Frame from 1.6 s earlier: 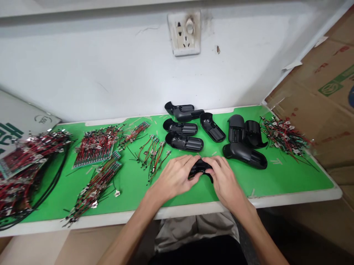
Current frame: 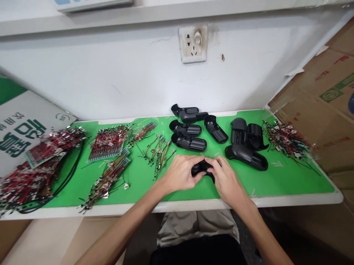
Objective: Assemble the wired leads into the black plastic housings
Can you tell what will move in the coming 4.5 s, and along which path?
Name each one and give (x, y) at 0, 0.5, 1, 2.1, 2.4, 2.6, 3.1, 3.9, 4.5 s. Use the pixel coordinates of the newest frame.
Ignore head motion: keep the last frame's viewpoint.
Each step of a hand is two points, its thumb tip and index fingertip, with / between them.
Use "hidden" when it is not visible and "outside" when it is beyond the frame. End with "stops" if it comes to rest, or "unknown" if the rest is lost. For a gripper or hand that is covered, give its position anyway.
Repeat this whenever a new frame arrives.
black plastic housing: (189, 142) (189, 142) (189, 142) (198, 159) (198, 160) (197, 162) (197, 162) (202, 160) (203, 160)
red wired lead with small circuit board: hidden hidden (173, 155) (146, 161) (173, 174) (162, 166) (155, 174) stops
red wired lead with small circuit board: hidden hidden hidden hidden hidden hidden (156, 145) (203, 168) hidden
left hand: (203, 173)/(208, 163) (174, 151)/(172, 148) (174, 159)/(178, 158) (146, 155)/(144, 150) (174, 166)/(174, 166) (164, 171)/(169, 173) (147, 150)/(150, 158) (197, 167)/(203, 166) (197, 167)/(203, 165)

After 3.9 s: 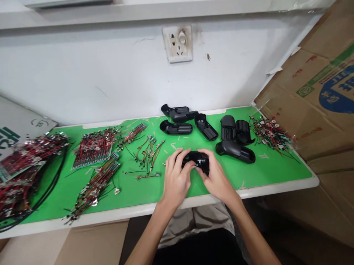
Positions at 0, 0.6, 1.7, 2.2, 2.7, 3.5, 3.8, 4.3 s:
black plastic housing: (236, 151) (236, 151) (236, 151) (236, 151) (236, 151) (226, 153) (197, 162) (199, 165)
red wired lead with small circuit board: (148, 176) (148, 176) (148, 176) (155, 174) (165, 170) (180, 176) (185, 174) hidden
left hand: (190, 166)/(195, 165) (189, 166)/(195, 164) (196, 168)/(200, 157) (151, 179)/(154, 175) (159, 177)/(165, 173) (179, 181)/(184, 178) (183, 179)/(189, 176) (195, 173)/(201, 170)

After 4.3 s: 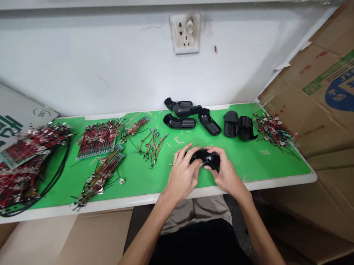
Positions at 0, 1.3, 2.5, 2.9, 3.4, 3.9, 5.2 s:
left hand: (198, 165)/(204, 163) (200, 163)/(205, 162) (201, 163)/(206, 150) (200, 162)/(205, 152) stops

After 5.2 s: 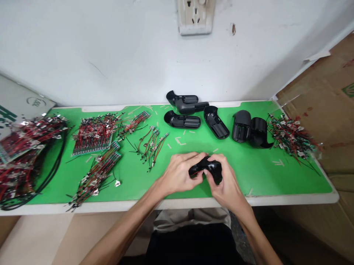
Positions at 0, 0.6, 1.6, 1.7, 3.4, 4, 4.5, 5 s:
red wired lead with small circuit board: hidden hidden hidden hidden hidden (161, 137) (128, 124) (154, 152)
left hand: (200, 172)/(207, 158) (200, 171)/(207, 157) (198, 168)/(203, 155) (198, 168)/(204, 154) (201, 171)/(207, 156) (167, 138)/(164, 137) (126, 125)/(132, 125) (162, 155)/(165, 152)

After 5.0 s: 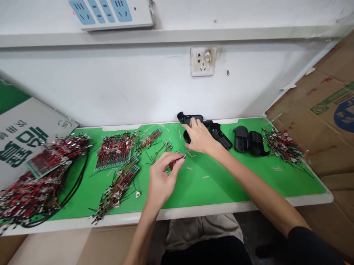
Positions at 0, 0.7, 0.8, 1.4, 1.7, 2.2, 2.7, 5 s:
black plastic housing: (194, 137) (211, 169) (210, 169) (210, 168) (212, 168) (212, 168) (211, 168) hidden
red wired lead with small circuit board: (178, 159) (211, 174) (212, 176) hidden hidden hidden hidden hidden
left hand: (185, 161)/(186, 159) (209, 179)/(215, 175) (209, 178)/(215, 176) (201, 177)/(213, 172) (202, 179)/(214, 172) (212, 174)/(215, 162) (214, 174)/(216, 162) (192, 157)/(192, 154)
right hand: (187, 143)/(184, 128) (220, 161)/(217, 167) (220, 162)/(217, 166) (230, 163)/(216, 163) stops

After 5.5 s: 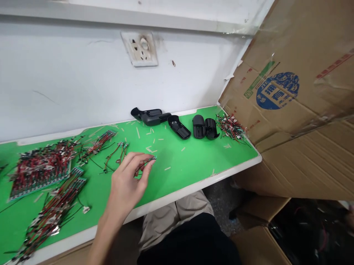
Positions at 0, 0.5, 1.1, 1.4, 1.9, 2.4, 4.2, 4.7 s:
black plastic housing: (179, 127) (179, 127) (180, 147) (177, 173) (169, 161) (170, 160) hidden hidden
red wired lead with small circuit board: (147, 161) (149, 165) (149, 168) (155, 173) hidden hidden hidden hidden
red wired lead with small circuit board: hidden hidden hidden (129, 176) (129, 176) (129, 176) (137, 162) (134, 161)
left hand: (152, 164)/(154, 161) (152, 167)/(156, 165) (153, 171)/(155, 169) (157, 175)/(160, 172) (168, 170)/(170, 167) (167, 169)/(172, 166) (138, 164)/(132, 159) (135, 163)/(137, 158)

